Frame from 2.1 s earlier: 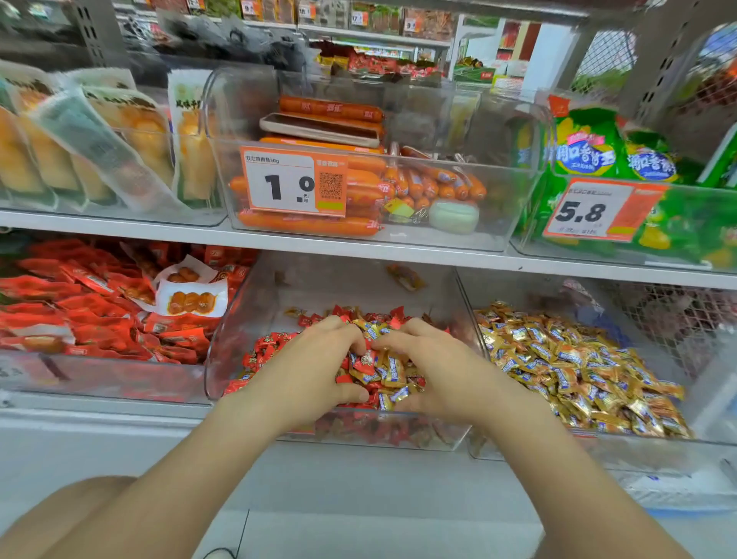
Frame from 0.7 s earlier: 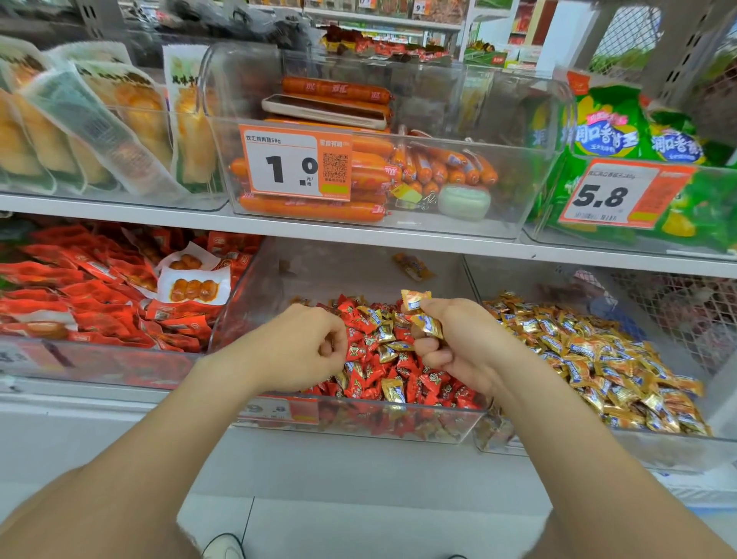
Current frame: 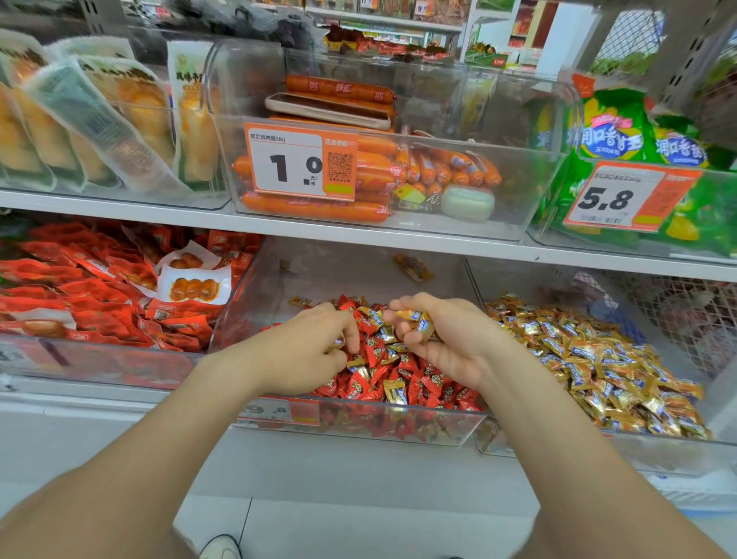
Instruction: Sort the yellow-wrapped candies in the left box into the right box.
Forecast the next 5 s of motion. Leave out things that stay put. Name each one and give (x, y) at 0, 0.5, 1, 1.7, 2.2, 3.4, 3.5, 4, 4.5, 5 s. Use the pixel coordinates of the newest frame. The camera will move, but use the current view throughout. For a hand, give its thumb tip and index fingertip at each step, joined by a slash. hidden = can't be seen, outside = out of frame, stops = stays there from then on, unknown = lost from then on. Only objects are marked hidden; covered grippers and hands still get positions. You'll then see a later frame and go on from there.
bunch of yellow-wrapped candies: (417, 322) (411, 344) (406, 365) (416, 334) (416, 314) hidden hidden (403, 326) (413, 324) (407, 336)
bunch of yellow-wrapped candies: (340, 342) (338, 351) (337, 359) (341, 343) hidden hidden hidden (342, 318) (345, 331) (348, 345)
left hand: (339, 351)/(354, 353) (367, 380)/(361, 365) (364, 389)/(358, 379) (368, 350)/(362, 355) (366, 296)/(363, 328) (363, 302)/(325, 327) (366, 311)/(331, 335) (381, 322)/(338, 339) (323, 386)/(310, 377) (370, 371)/(342, 360)
right hand: (396, 308)/(389, 313) (387, 391)/(418, 391) (397, 375)/(426, 384) (394, 339)/(402, 344) (391, 313)/(401, 323) (402, 322)/(387, 324) (384, 347)/(374, 322) (390, 331)/(396, 337) (397, 332)/(407, 324) (397, 344)/(397, 335)

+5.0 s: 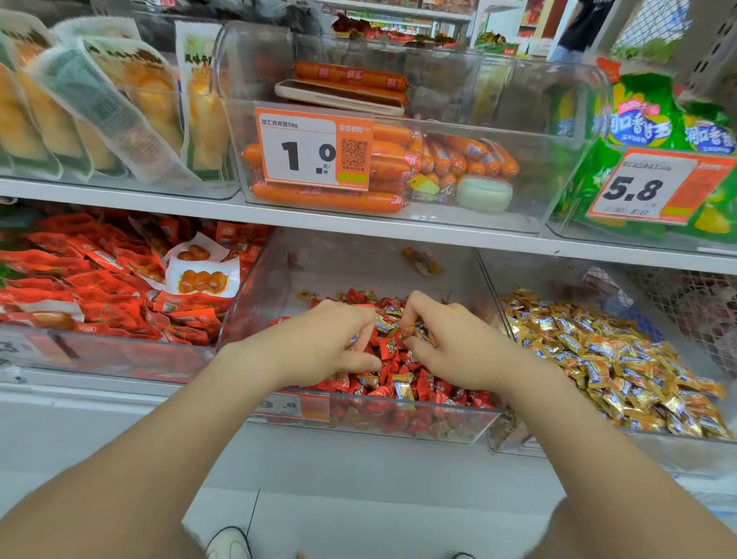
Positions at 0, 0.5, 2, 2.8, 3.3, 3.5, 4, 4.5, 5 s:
bunch of yellow-wrapped candies: (419, 331) (429, 320) hidden hidden hidden hidden hidden hidden hidden
bunch of yellow-wrapped candies: (359, 340) (362, 353) (409, 374) (599, 330) hidden hidden hidden hidden hidden
pile of red-wrapped candies: (380, 363) (380, 363) (380, 363) (380, 363) (380, 363) (380, 363) (372, 352) (364, 336) (376, 344)
left hand: (381, 366)/(353, 355) (380, 391)/(373, 373) (409, 379)/(408, 372) (620, 332)/(610, 330) (578, 317)/(565, 309) (421, 308)/(425, 308) (357, 289)/(327, 302) (367, 251)/(367, 288) (365, 324)/(371, 313)
right hand: (409, 339)/(409, 330) (408, 325)/(420, 319) (463, 291)/(466, 299) (659, 335)/(629, 312) (617, 319)/(594, 311) (506, 312)/(482, 306) (386, 345)/(403, 295) (365, 320)/(371, 285) (399, 361)/(390, 294)

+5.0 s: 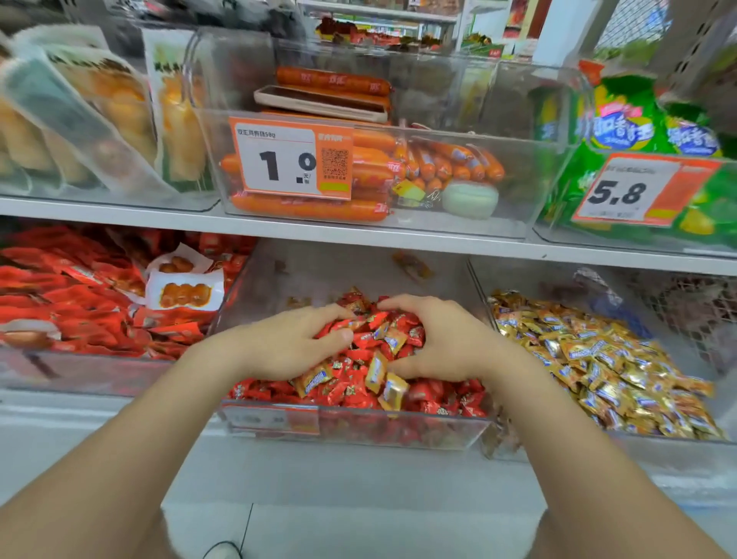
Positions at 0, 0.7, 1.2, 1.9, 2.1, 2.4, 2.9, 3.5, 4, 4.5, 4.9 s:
bunch of yellow-wrapped candies: hidden hidden hidden hidden (387, 399) (403, 350) (408, 319) hidden hidden (417, 304) (410, 310)
bunch of yellow-wrapped candies: hidden hidden hidden hidden hidden hidden hidden hidden hidden (322, 305) (316, 319)
left hand: (353, 334)/(359, 322) (336, 430)/(333, 390) (343, 353)/(340, 351) (307, 323)/(334, 339) (307, 301)/(324, 311) (291, 336)/(295, 341) (311, 301)/(286, 334) (307, 322)/(302, 332) (309, 311)/(337, 310) (337, 309)/(328, 314) (310, 295)/(312, 320)
right hand: (388, 370)/(379, 302) (411, 345)/(389, 323) (415, 327)/(405, 331) (401, 421)/(388, 397) (398, 402)/(393, 390) (412, 322)/(417, 346) (400, 296)/(398, 314) (407, 287)/(391, 286) (381, 332)/(381, 322) (390, 303)/(400, 315) (403, 312)/(392, 328)

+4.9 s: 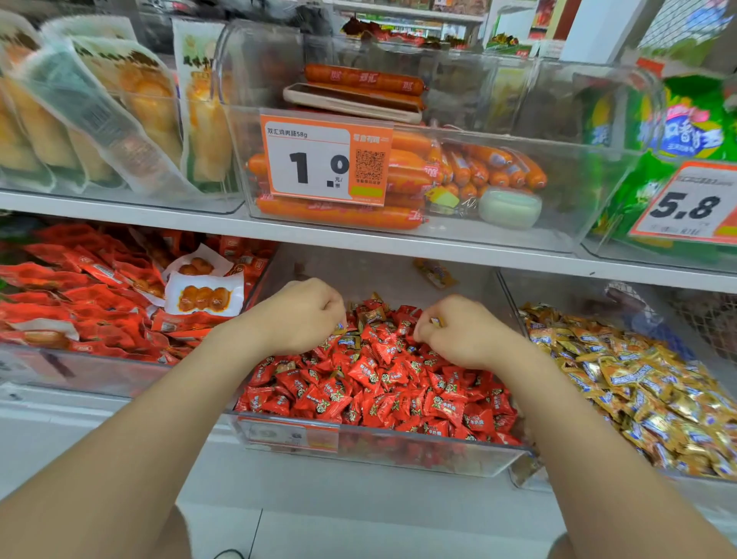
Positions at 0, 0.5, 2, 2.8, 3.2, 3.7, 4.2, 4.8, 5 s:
pile of red-wrapped candies: (378, 378) (378, 378) (378, 378) (378, 378) (378, 378) (378, 378) (410, 375) (377, 354) (393, 359)
bunch of yellow-wrapped candies: (435, 322) hidden (359, 336) (439, 305) (604, 355) hidden hidden hidden hidden
bunch of yellow-wrapped candies: (337, 328) (328, 322) (311, 307) (385, 318) (604, 368) hidden hidden hidden hidden
left hand: (332, 302)/(333, 329) (334, 326)/(354, 345) (329, 327)/(319, 326) (423, 315)/(417, 333) (609, 377)/(642, 379) (614, 387)/(607, 334) (390, 347)/(330, 317) (361, 387)/(352, 308) (365, 364)/(348, 302)
right hand: (428, 324)/(416, 340) (408, 351)/(403, 342) (340, 357)/(349, 355) (446, 305)/(469, 337) (596, 366)/(590, 342) (681, 352)/(653, 337) (434, 352)/(436, 324) (381, 372)/(372, 299) (423, 349)/(425, 307)

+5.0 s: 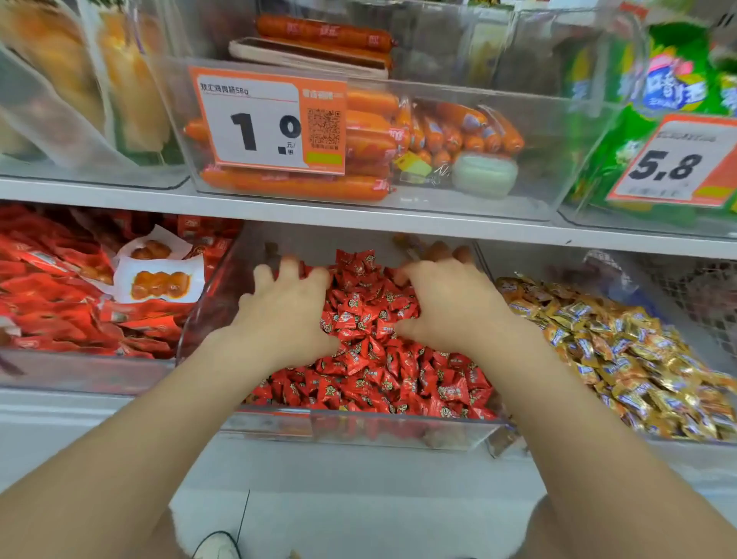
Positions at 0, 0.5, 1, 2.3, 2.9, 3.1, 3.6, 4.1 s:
pile of red-wrapped candies: (366, 340) (358, 344) (358, 328) (355, 323) (353, 325) (344, 326) stops
left hand: (340, 346)/(320, 282) (346, 425)/(294, 359) (362, 368)/(356, 351) (350, 405)/(339, 364) (330, 345)/(325, 260) (323, 348)/(318, 289) (298, 324)/(325, 302) (308, 359)/(291, 326)
right hand: (399, 327)/(401, 284) (406, 395)/(414, 382) (384, 366)/(371, 335) (384, 396)/(359, 349) (389, 318)/(402, 295) (412, 330)/(416, 306) (405, 336)/(384, 322) (351, 373)/(357, 307)

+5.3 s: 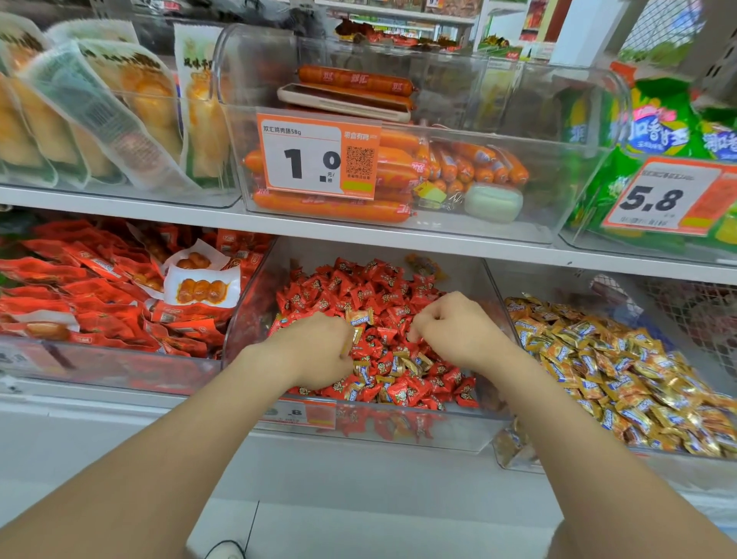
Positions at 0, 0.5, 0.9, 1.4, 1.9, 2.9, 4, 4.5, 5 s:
bunch of yellow-wrapped candies: hidden hidden (419, 341) (415, 349) (414, 333) (399, 306) (414, 351) (482, 323) (599, 344)
bunch of yellow-wrapped candies: (355, 334) (349, 335) (345, 336) (339, 338) (352, 326) (340, 338) (346, 341) (342, 324) (599, 360)
left hand: (346, 359)/(331, 359) (334, 339)/(319, 353) (347, 385)/(325, 352) (346, 344)/(326, 354) (335, 326)/(315, 343) (351, 346)/(339, 343) (353, 363)/(350, 347) (366, 326)/(361, 335) (616, 358)/(615, 350)
right hand: (428, 319)/(422, 343) (392, 379)/(401, 353) (402, 346)/(402, 346) (404, 343)/(388, 333) (390, 308)/(394, 323) (386, 317)/(396, 312) (390, 376)/(428, 378) (466, 301)/(477, 318) (586, 351)/(587, 329)

